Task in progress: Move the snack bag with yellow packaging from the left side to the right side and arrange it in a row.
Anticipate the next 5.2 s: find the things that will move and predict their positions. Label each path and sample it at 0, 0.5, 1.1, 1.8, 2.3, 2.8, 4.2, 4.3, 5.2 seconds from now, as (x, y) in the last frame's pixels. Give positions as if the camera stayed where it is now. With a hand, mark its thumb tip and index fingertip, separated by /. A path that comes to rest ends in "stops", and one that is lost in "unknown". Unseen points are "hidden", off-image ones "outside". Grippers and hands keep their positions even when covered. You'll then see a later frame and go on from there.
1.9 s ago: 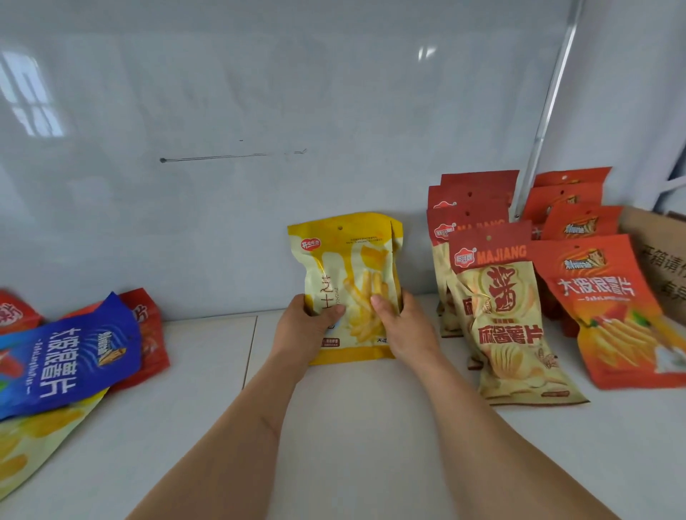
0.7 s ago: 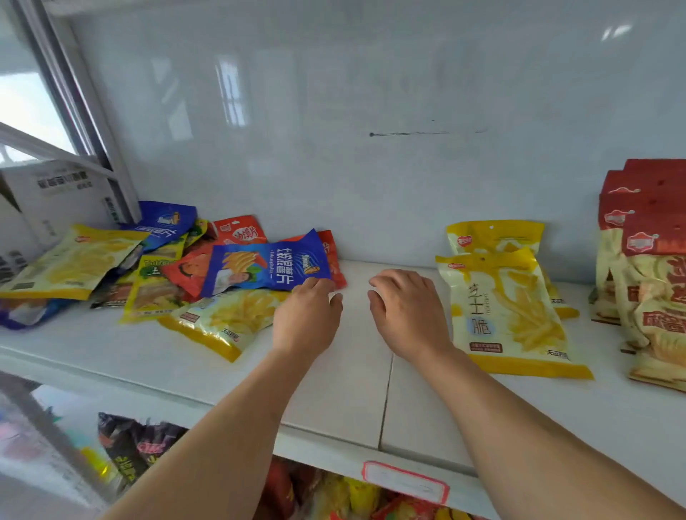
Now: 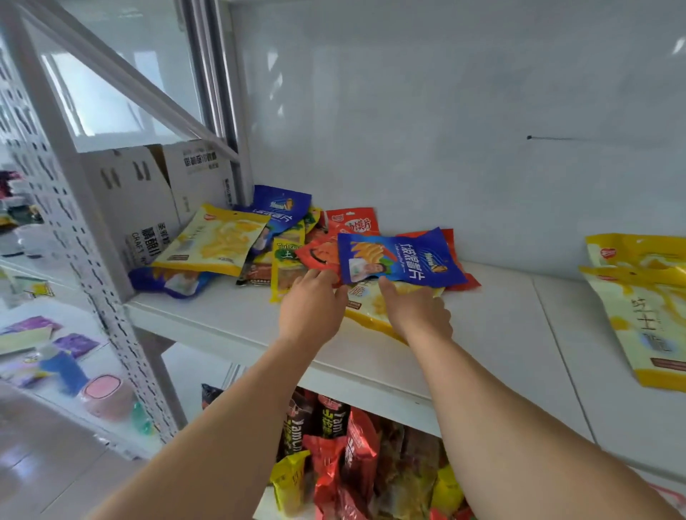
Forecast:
yellow cheese crisp bag: (370, 306) (352, 311) (352, 307) (312, 295) (300, 293) (285, 255) (673, 370) (679, 365) (670, 330)
yellow cheese crisp bag: (212, 241) (212, 241) (212, 241) (220, 240) (203, 223) (147, 174) (507, 321) (521, 314) (615, 355)
left hand: (342, 282)/(335, 282) (312, 273)/(308, 280) (246, 252)/(247, 248) (219, 257)/(182, 248) (196, 236)/(195, 232) (136, 189)/(139, 197) (520, 323)/(523, 319) (539, 317)/(543, 313) (671, 357)/(658, 361)
right hand: (384, 274)/(424, 291) (330, 298)/(374, 295) (299, 294)/(351, 294) (232, 266)/(284, 285) (233, 282)/(246, 275) (214, 249)/(239, 235) outside outside outside

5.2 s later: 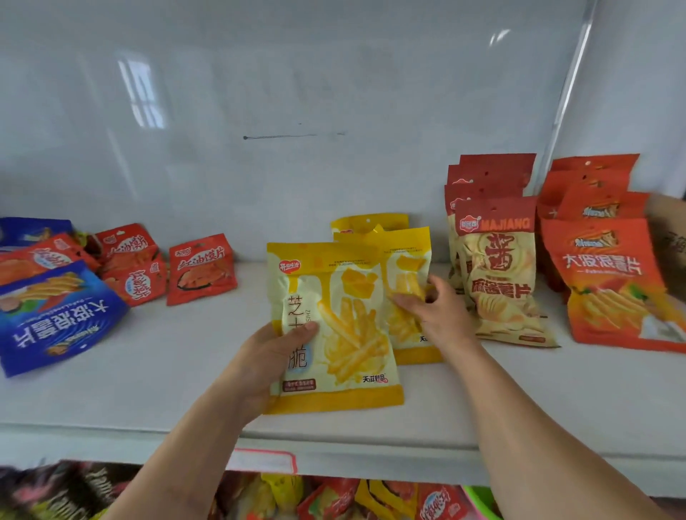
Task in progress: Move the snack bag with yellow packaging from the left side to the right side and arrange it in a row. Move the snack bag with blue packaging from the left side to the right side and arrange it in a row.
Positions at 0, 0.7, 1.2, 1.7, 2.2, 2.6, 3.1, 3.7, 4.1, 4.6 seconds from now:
yellow cheese crisp bag: (402, 292) (405, 232) (412, 227) (396, 244) stops
yellow cheese crisp bag: (334, 327) (385, 307) (389, 298) (385, 325) (394, 321) stops
blue wavy chip bag: (32, 233) (32, 233) (32, 233) (32, 233) (32, 233) (32, 233) (32, 233) (32, 233) (32, 233) (3, 260)
left hand: (316, 326)/(321, 330) (377, 305)/(368, 304) (381, 295)/(360, 293) (335, 308)/(316, 300) (191, 332)/(190, 326) (49, 336)/(54, 339) outside outside outside outside
right hand: (394, 292)/(410, 275) (402, 278)/(419, 269) (413, 273)/(445, 259) (401, 282)/(418, 266) (253, 322)/(254, 313) (113, 320)/(123, 309) outside/(9, 293) outside outside outside

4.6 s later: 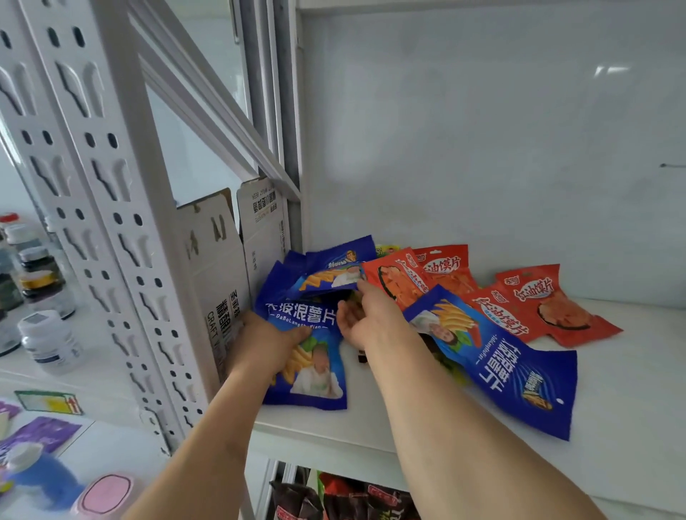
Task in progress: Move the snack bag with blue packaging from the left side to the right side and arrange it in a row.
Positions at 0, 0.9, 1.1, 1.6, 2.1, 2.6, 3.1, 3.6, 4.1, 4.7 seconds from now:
blue wavy chip bag: (305, 345) (308, 350) (307, 350) (320, 355) (355, 361) (570, 381) (645, 355) (646, 340) (673, 340) (653, 327)
blue wavy chip bag: (334, 270) (360, 294) (358, 303) (396, 294) (482, 301) (679, 322) outside (664, 294) (671, 253) (656, 262)
left hand: (308, 325)/(258, 320) (303, 327)/(287, 317) (305, 336)/(289, 319) (315, 350)/(311, 343) (340, 355)/(341, 333) (560, 376)/(556, 355) (651, 352)/(643, 341) (654, 329)/(639, 320) (683, 336)/(667, 325) (668, 316)/(637, 306)
right hand: (351, 279)/(344, 292) (401, 287)/(386, 301) (356, 301)/(372, 318) (398, 316)/(411, 328) (491, 314)/(494, 329) outside outside outside outside outside

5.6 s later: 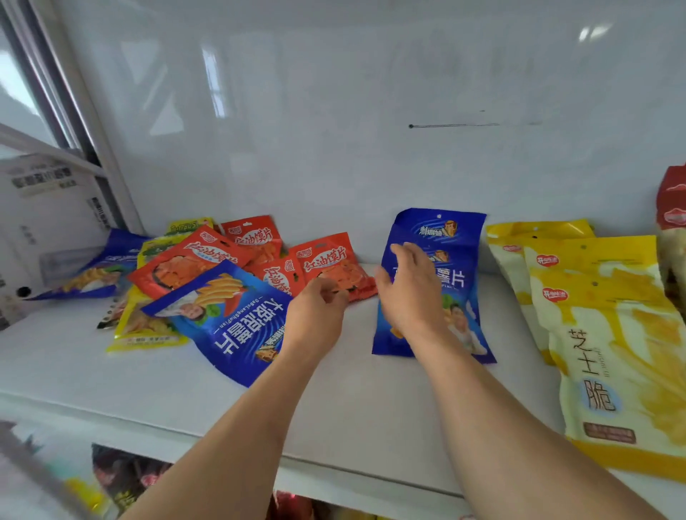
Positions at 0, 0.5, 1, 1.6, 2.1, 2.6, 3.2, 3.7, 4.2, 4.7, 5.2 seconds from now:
blue wavy chip bag: (230, 319) (230, 319) (207, 326) (212, 334) (210, 281) (187, 269) (156, 265) (141, 262) (126, 297) (260, 347) (441, 330)
blue wavy chip bag: (99, 270) (99, 270) (99, 270) (99, 270) (99, 270) (99, 270) (134, 280) (86, 299) outside (85, 370) (305, 368)
left hand: (341, 286)/(332, 281) (242, 269)/(240, 262) (218, 299)/(207, 291) (217, 309)/(224, 291) (182, 256)/(196, 253) (131, 239)/(145, 249) (134, 276)/(127, 278) (69, 297)/(56, 288) outside (45, 384)/(35, 359) (290, 384)/(275, 362)
right hand: (380, 264)/(398, 242) (278, 283)/(294, 274) (247, 291)/(266, 281) (211, 320)/(229, 326) (234, 287)/(292, 279) (208, 271)/(210, 278) (175, 264)/(179, 278) (161, 262)/(160, 273) (143, 297)/(145, 314) (265, 345)/(271, 371) (459, 328)/(464, 345)

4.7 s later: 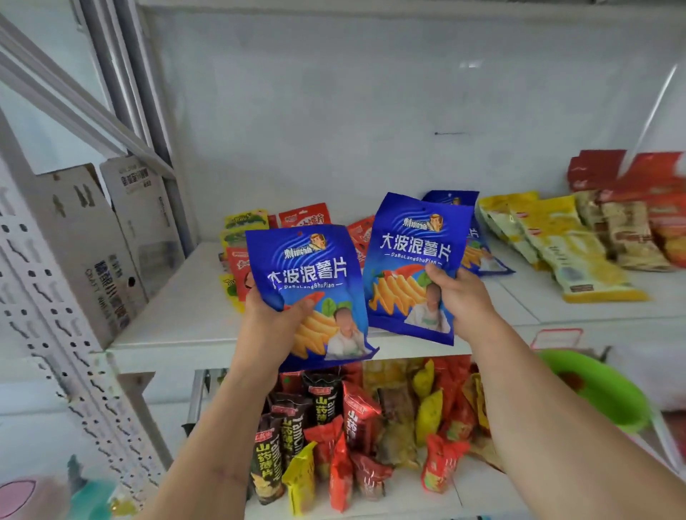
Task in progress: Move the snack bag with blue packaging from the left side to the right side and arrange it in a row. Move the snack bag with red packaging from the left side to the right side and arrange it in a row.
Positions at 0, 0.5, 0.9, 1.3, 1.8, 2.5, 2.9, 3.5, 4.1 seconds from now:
blue wavy chip bag: (416, 268) (494, 253) (495, 245) (484, 213) (474, 214) stops
blue wavy chip bag: (311, 297) (441, 279) (475, 275) (476, 268) (467, 264) (468, 268) (483, 263) (477, 269) (477, 269)
red spicy snack bag: (361, 236) (361, 236) (361, 236) (361, 236) (361, 236) (361, 236) (361, 236) (383, 235) (356, 245)
red spicy snack bag: (344, 254) (344, 254) (344, 254) (344, 254) (344, 254) (344, 254) (344, 254) (347, 255) (322, 267)
left hand: (317, 296)/(296, 286) (451, 280)/(434, 272) (486, 272)/(459, 268) (489, 259)/(460, 265) (485, 253)/(461, 253) (452, 257)/(420, 254) (395, 263)/(374, 259) (341, 252)/(323, 245) (322, 263)/(293, 244)
right hand: (428, 262)/(427, 280) (512, 247)/(513, 257) (518, 227)/(506, 247) (497, 234)/(493, 238) (480, 241)/(487, 237) (484, 234)/(513, 223) (429, 220)/(442, 207) (376, 227)/(389, 231) (363, 242)/(370, 247)

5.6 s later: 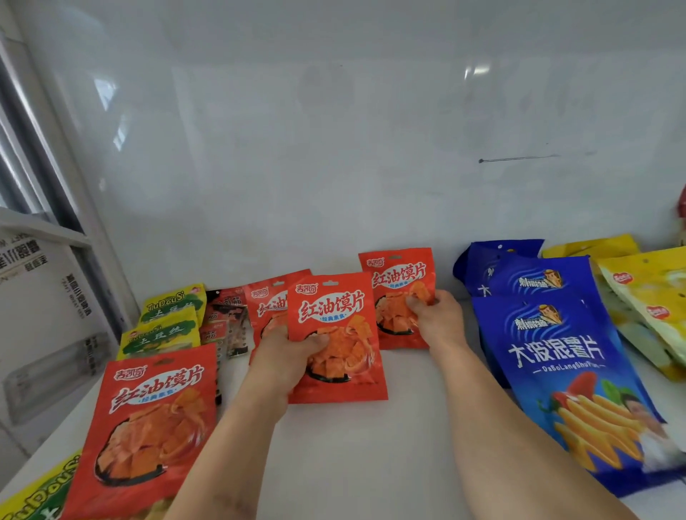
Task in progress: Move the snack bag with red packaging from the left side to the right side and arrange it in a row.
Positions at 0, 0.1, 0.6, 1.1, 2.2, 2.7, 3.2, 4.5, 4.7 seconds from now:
red spicy snack bag: (400, 298) (397, 296) (389, 276) (380, 265) stops
red spicy snack bag: (336, 339) (334, 337) (382, 330) (399, 323) (382, 325) (375, 315) stops
red spicy snack bag: (270, 306) (270, 306) (270, 306) (270, 306) (270, 306) (286, 313) (274, 315) (401, 349) (399, 344)
red spicy snack bag: (148, 431) (148, 431) (148, 431) (148, 431) (148, 431) (146, 426) (181, 416) (332, 424) (356, 438)
left hand: (328, 334)/(319, 322) (327, 331)/(318, 320) (366, 327)/(361, 319) (382, 319)/(371, 322) (343, 321)/(327, 326) (223, 351)/(192, 337) (184, 403)/(95, 379) (338, 427)/(288, 370) (363, 437)/(313, 379)
right hand: (407, 293)/(416, 295) (405, 293)/(413, 295) (426, 271)/(412, 289) (400, 288)/(412, 281) (386, 283)/(408, 270) (269, 319)/(310, 304) (266, 326)/(308, 288) (411, 347)/(418, 341) (413, 337)/(421, 338)

